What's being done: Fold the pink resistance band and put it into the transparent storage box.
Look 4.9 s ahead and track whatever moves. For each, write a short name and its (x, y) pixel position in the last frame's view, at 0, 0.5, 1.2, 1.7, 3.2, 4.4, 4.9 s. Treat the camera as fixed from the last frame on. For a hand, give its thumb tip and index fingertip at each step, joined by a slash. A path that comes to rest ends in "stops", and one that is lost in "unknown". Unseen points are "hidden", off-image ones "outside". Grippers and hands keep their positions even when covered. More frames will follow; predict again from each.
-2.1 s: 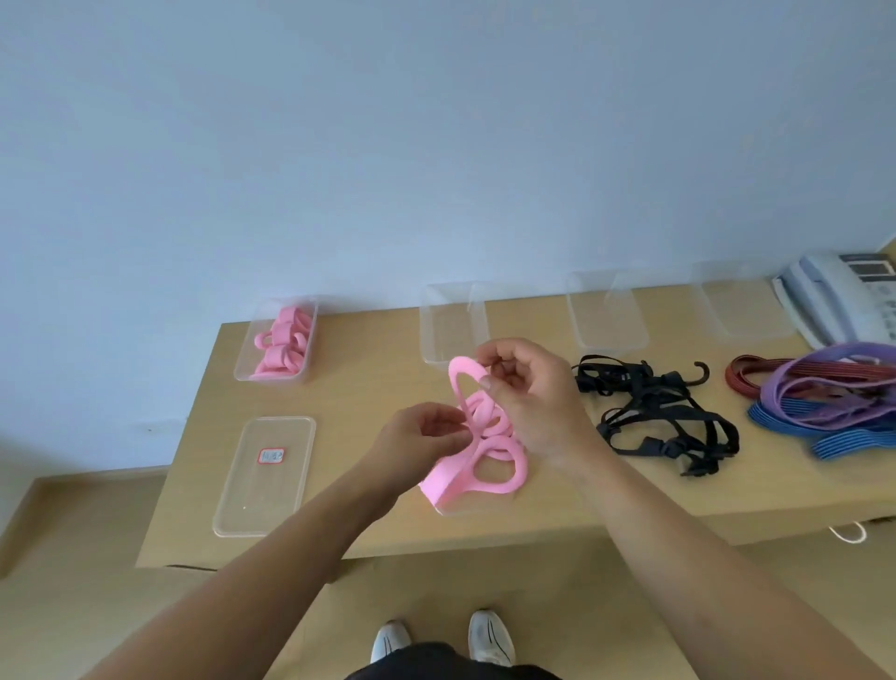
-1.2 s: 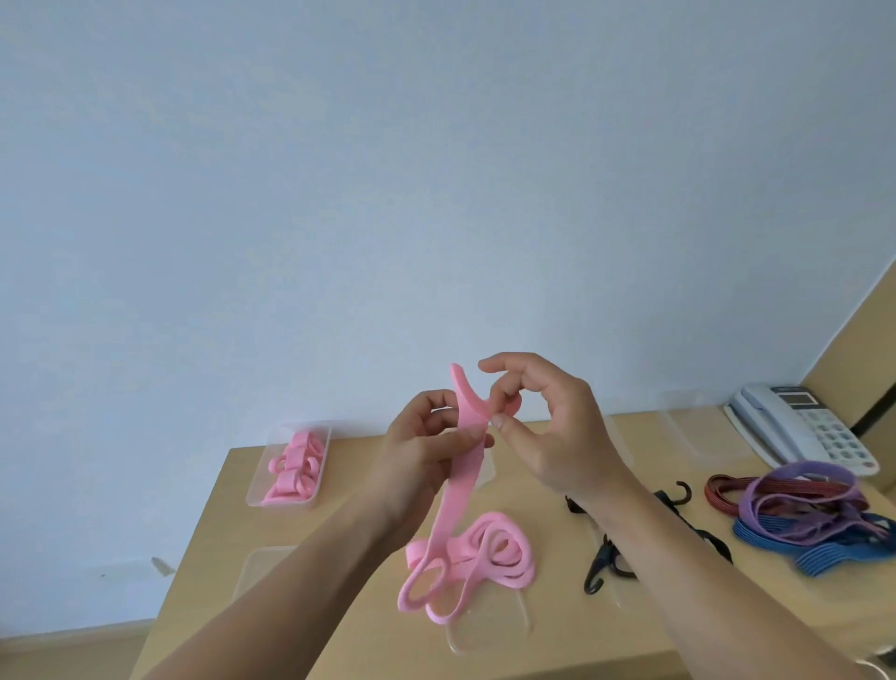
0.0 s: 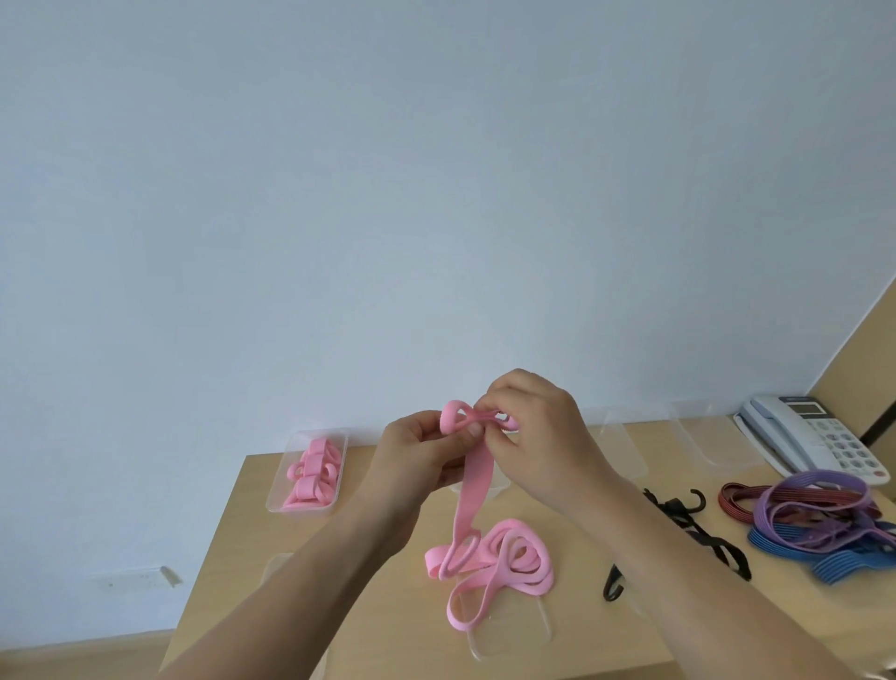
left hand: (477, 428)/(482, 427) (471, 433)/(479, 417) (481, 435)/(470, 417) (474, 422)/(472, 413) (492, 434)/(499, 430) (487, 432)/(481, 419) (490, 445)/(470, 409)
right hand: (492, 422)/(481, 419) (483, 435)/(471, 438) (487, 419)/(477, 418) (490, 416)/(483, 419) (506, 422)/(488, 412) (503, 430)/(498, 411) (513, 450)/(496, 434)

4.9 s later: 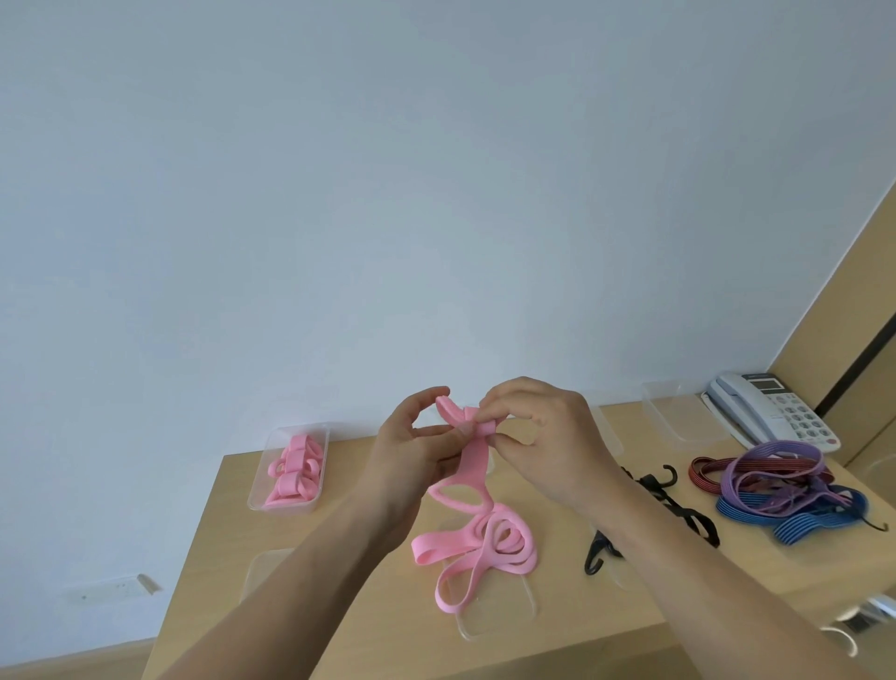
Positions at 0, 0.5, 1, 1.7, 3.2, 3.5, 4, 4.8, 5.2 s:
pink resistance band: (472, 451) (470, 451) (469, 442) (445, 447) (456, 433) (456, 438) (459, 433) (445, 436) (448, 448)
left hand: (472, 429)/(452, 396) (458, 447)/(451, 408) (465, 434)/(472, 446) (441, 430)/(458, 428) (465, 457)/(476, 440) (475, 446)/(482, 434) (454, 441)/(443, 434) (432, 453)/(426, 451) (432, 488)/(426, 486)
right hand: (495, 433)/(478, 418) (487, 433)/(471, 420) (486, 424)/(474, 407) (454, 417)/(443, 406) (478, 427)/(454, 429) (486, 432)/(471, 430) (472, 441)/(464, 417) (451, 433)/(452, 424) (492, 465)/(496, 462)

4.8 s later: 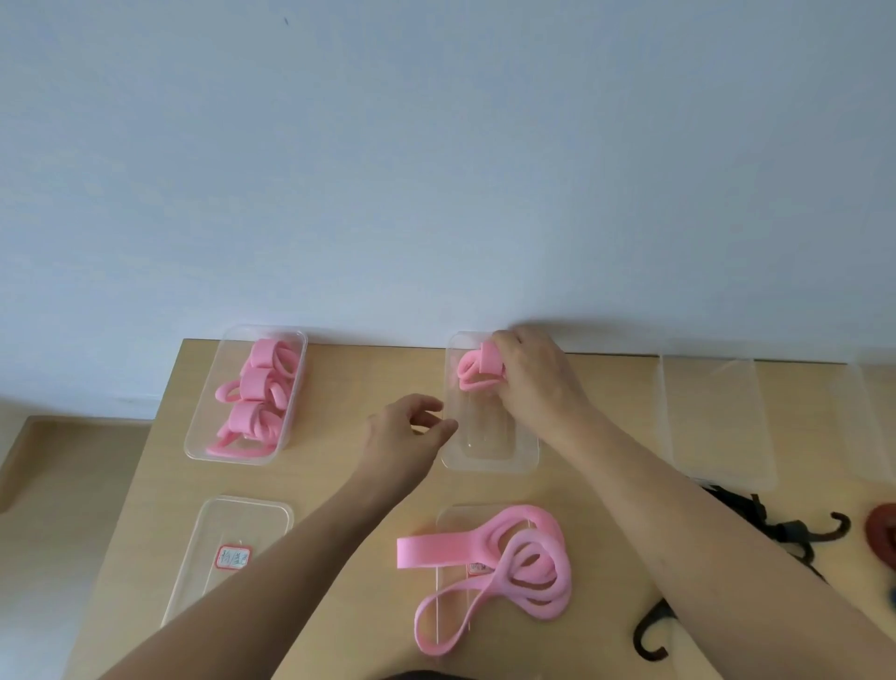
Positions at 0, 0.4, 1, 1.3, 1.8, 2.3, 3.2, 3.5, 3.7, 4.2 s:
pink resistance band: (482, 366) (484, 384) stops
pink resistance band: (497, 583) (497, 583) (489, 595) (449, 650) outside outside outside outside outside outside
left hand: (449, 417)/(443, 406) (437, 479)/(430, 469) (475, 593)/(472, 545) (429, 610)/(433, 638) outside outside unknown
right hand: (489, 377)/(492, 363) (538, 465)/(546, 460) (521, 560)/(519, 560) (487, 627)/(461, 648) outside outside outside outside outside outside

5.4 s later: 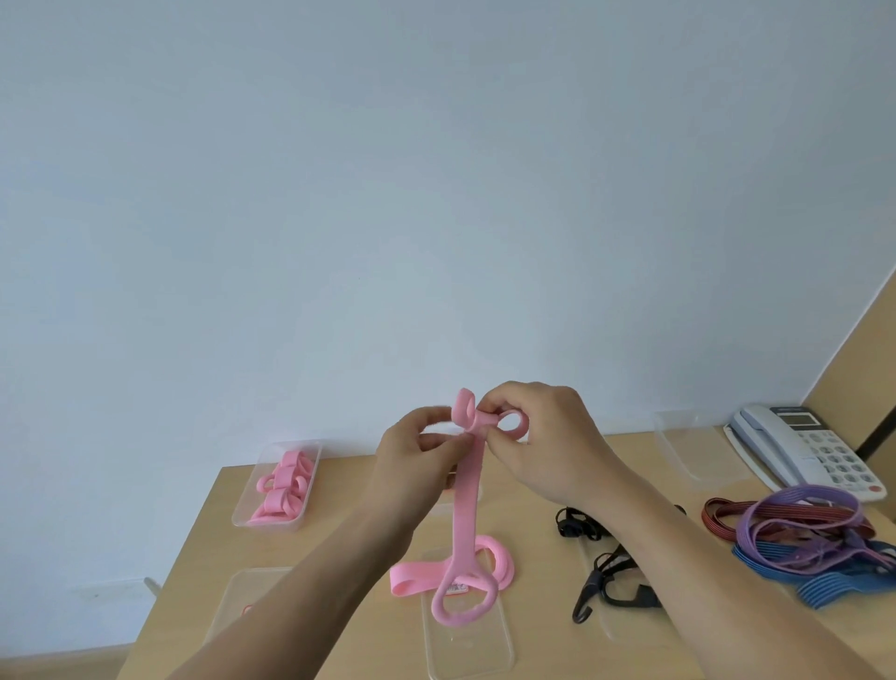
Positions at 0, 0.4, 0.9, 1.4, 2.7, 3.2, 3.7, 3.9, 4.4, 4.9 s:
pink resistance band: (468, 491) (464, 480) (471, 472) (460, 488) (478, 491) (481, 479) (477, 477) (479, 466) (465, 462) (443, 471)
left hand: (469, 438)/(465, 418) (478, 430)/(484, 430) (472, 446)/(482, 429) (482, 439)/(460, 418) (484, 456)/(487, 467) (492, 438)/(504, 456) (483, 454)/(487, 446) (479, 452)/(488, 467) (450, 448)/(467, 455) (436, 487)/(436, 441)
right hand: (484, 420)/(478, 422) (490, 435)/(495, 437) (498, 431)/(481, 417) (488, 433)/(483, 420) (497, 440)/(499, 436) (506, 458)/(487, 432) (499, 437)/(487, 439) (497, 435)/(486, 427) (473, 449)/(465, 433) (453, 456)/(436, 424)

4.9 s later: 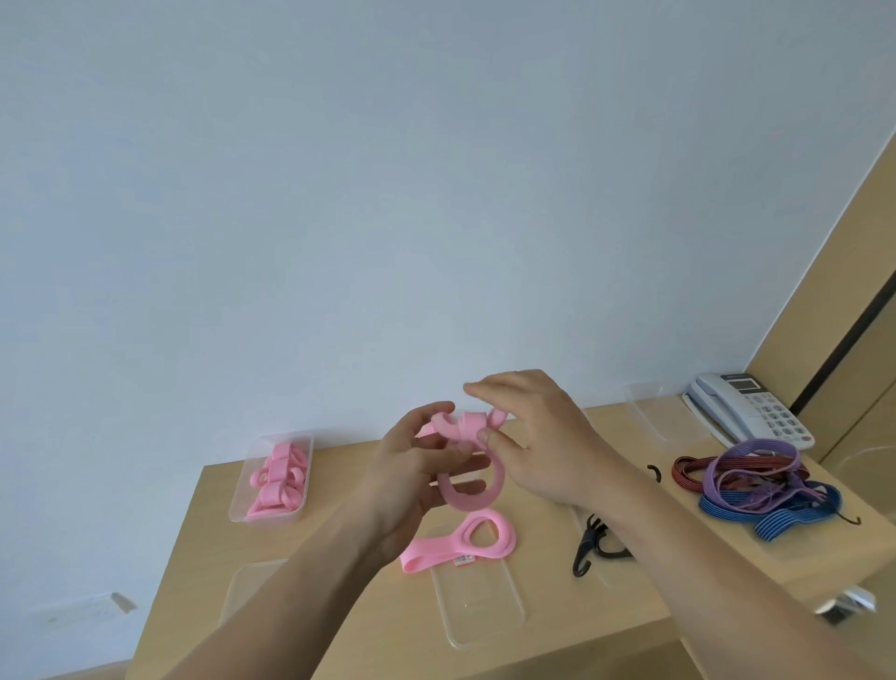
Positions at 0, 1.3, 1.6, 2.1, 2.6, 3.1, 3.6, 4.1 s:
pink resistance band: (470, 442) (444, 455) (434, 459) (443, 463) stops
pink resistance band: (458, 544) (458, 544) (458, 544) (458, 544) (461, 522) (448, 459) (470, 464) (487, 433)
left hand: (471, 455)/(458, 415) (426, 456)/(417, 444) (421, 461)/(410, 451) (414, 513)/(415, 503) (447, 543)/(442, 507) (449, 446)/(454, 446) (475, 424)/(489, 421) (472, 387)/(497, 378)
right hand: (484, 426)/(464, 397) (452, 463)/(442, 434) (446, 452)/(434, 444) (489, 488)/(504, 487) (488, 498)/(488, 496) (481, 393)/(475, 396) (489, 402)/(480, 392) (497, 381)/(488, 361)

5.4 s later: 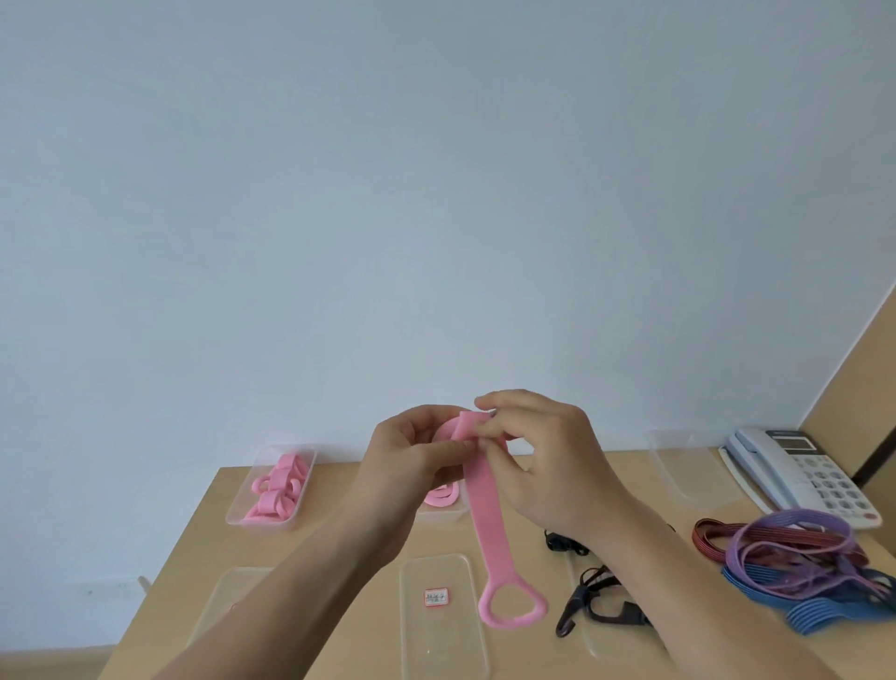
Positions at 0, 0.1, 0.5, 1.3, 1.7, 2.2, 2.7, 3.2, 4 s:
pink resistance band: (484, 505) (483, 503) (451, 482) (455, 482) (449, 481) (461, 479) (461, 479) (461, 497) (471, 481)
left hand: (472, 451)/(478, 429) (470, 451)/(473, 430) (458, 446)/(452, 414) (462, 454)/(454, 405) (459, 453)/(433, 387) (468, 453)/(473, 452) (463, 432)/(482, 437) (471, 458)/(459, 414) (475, 459)/(469, 424)
right hand: (492, 434)/(469, 433) (487, 425)/(468, 421) (477, 425)/(460, 427) (473, 433)/(464, 438) (472, 434)/(463, 438) (481, 438)/(480, 427) (484, 444)/(471, 444) (483, 438)/(466, 422) (490, 439)/(478, 426)

